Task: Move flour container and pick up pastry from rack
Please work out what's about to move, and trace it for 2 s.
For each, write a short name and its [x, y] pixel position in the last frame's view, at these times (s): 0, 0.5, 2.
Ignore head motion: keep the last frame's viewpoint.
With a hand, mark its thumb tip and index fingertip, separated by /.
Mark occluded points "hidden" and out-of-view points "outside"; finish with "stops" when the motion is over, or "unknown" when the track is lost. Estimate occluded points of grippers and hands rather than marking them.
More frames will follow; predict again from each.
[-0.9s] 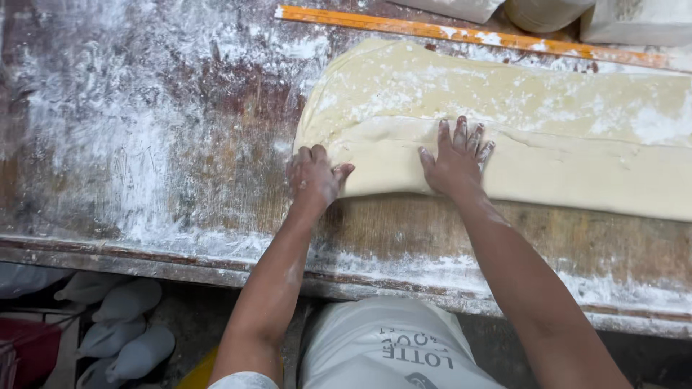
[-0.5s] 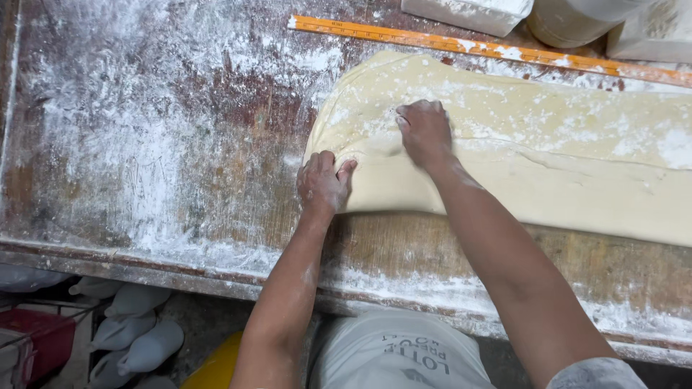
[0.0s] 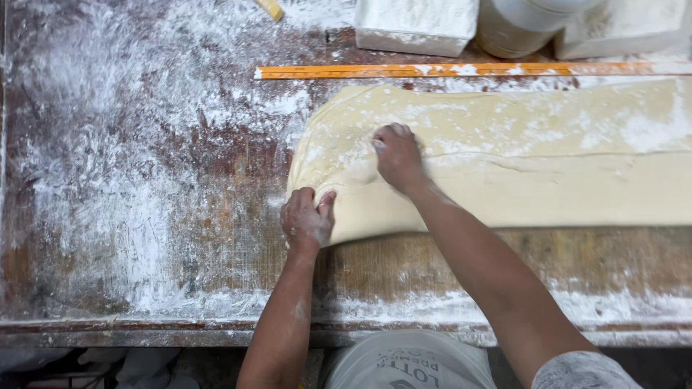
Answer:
long folded dough sheet: [508, 156] [548, 163] [510, 161]
left hand: [336, 199]/[316, 203] [336, 199]/[318, 202] [347, 198]/[331, 168]
right hand: [382, 148]/[382, 150] outside [383, 199]/[401, 161]

